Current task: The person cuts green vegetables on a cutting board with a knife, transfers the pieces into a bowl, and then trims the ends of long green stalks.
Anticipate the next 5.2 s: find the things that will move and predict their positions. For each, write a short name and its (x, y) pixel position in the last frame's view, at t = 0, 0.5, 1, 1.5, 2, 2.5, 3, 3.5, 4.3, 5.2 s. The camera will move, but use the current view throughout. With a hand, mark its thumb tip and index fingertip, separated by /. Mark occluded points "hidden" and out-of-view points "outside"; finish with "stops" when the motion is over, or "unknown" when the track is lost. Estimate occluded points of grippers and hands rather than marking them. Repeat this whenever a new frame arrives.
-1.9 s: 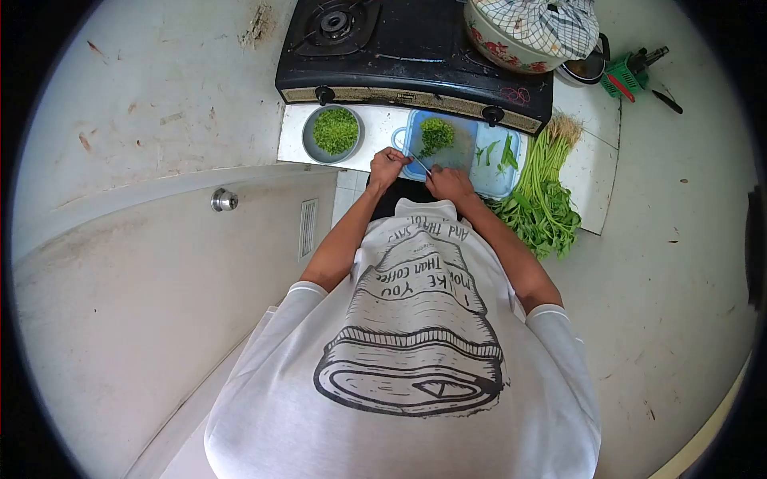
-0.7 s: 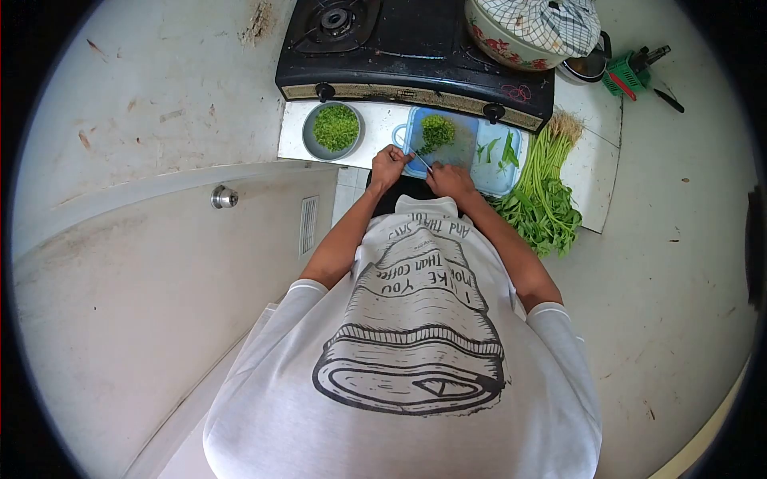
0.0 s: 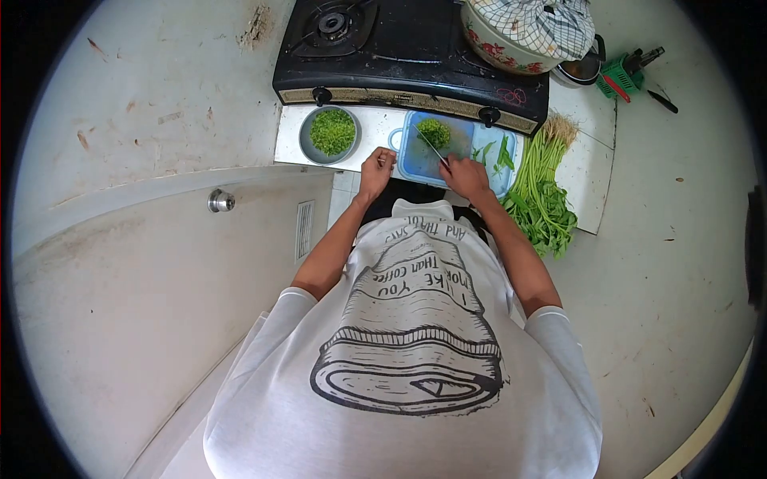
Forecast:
red-handled kitchen knife: (436, 152) (437, 147) (444, 155) (474, 185) (476, 231) (472, 241) (475, 234) (475, 235) (479, 235) (532, 196)
left hand: (394, 155)/(394, 154) (417, 154)/(428, 131) (417, 152)/(430, 128) (444, 141)/(453, 135) (494, 163)/(502, 165) (495, 161)/(509, 168) (496, 163)/(506, 169) (492, 164)/(501, 172) (505, 162)/(510, 164) (505, 151)/(507, 155)
right hand: (443, 167)/(453, 165) (450, 162)/(459, 154) (453, 173)/(465, 170) (470, 206)/(484, 213) (468, 237)/(473, 251) (463, 245)/(465, 257) (465, 238)/(466, 252) (464, 238)/(466, 252) (469, 241)/(471, 252) (516, 206)/(511, 217)

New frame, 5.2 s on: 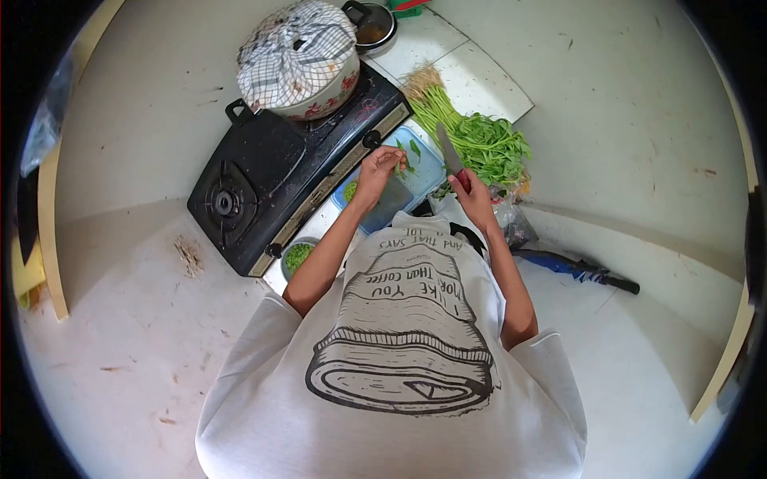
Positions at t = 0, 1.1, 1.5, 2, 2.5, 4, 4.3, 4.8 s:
red-handled kitchen knife: (452, 157) (374, 182) (380, 214) (379, 220) stops
small green leafy sprig: (403, 163) (378, 222) (359, 231) stops
left hand: (400, 156)/(405, 155) (385, 215)/(387, 214) (362, 230)/(360, 226) stops
right hand: (450, 177)/(458, 185) (387, 205)/(395, 203) (394, 220)/(404, 217) (394, 228)/(402, 219) (387, 226)/(396, 218) stops

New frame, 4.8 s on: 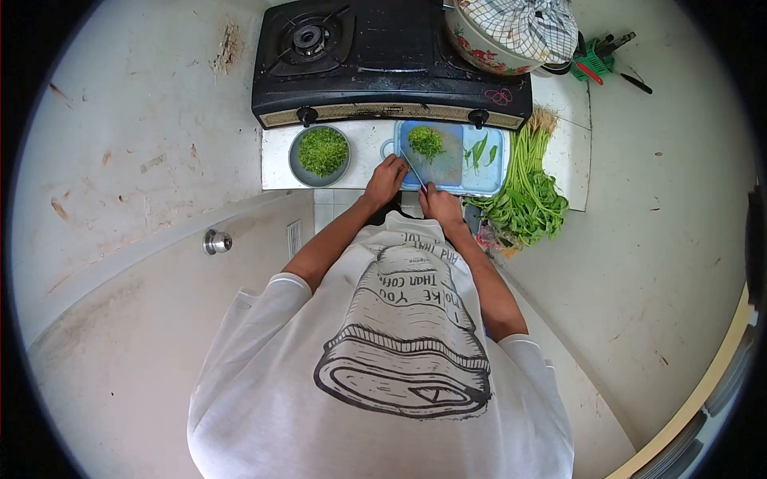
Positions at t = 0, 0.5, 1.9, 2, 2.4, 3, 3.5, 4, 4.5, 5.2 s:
small green leafy sprig: (406, 169) (406, 170) (406, 170) (405, 171) (405, 171) (404, 171) (399, 172) (381, 174) (405, 169) (403, 170)
left hand: (405, 170)/(406, 167) (401, 175)/(406, 170) (402, 174)/(407, 169) (402, 174)/(406, 170) (401, 174)/(404, 171) (400, 174)/(402, 171) (398, 174)/(400, 169) (388, 172)/(387, 167) (405, 169)/(408, 166) (404, 171)/(407, 167)

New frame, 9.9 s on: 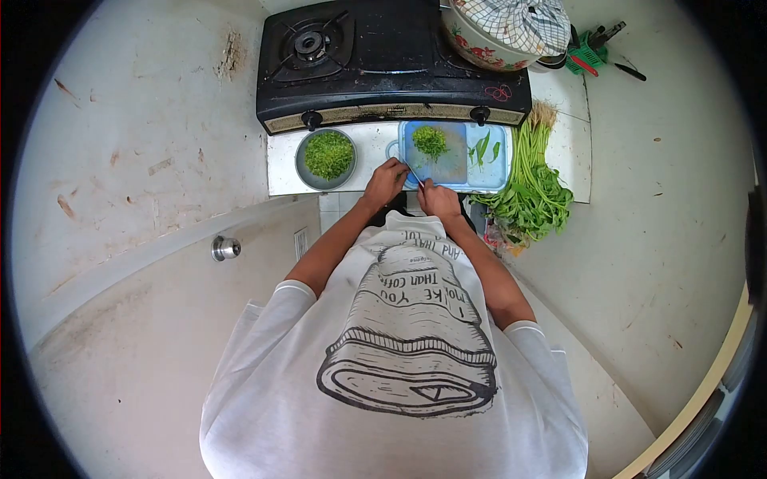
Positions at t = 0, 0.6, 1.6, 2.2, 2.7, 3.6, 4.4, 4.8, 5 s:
red-handled kitchen knife: (416, 177) (417, 174) (431, 164) (424, 175) stops
right hand: (419, 189)/(429, 188) (421, 190)/(432, 191) (440, 181)/(450, 179) (429, 191)/(439, 190) (429, 189)/(439, 190) stops

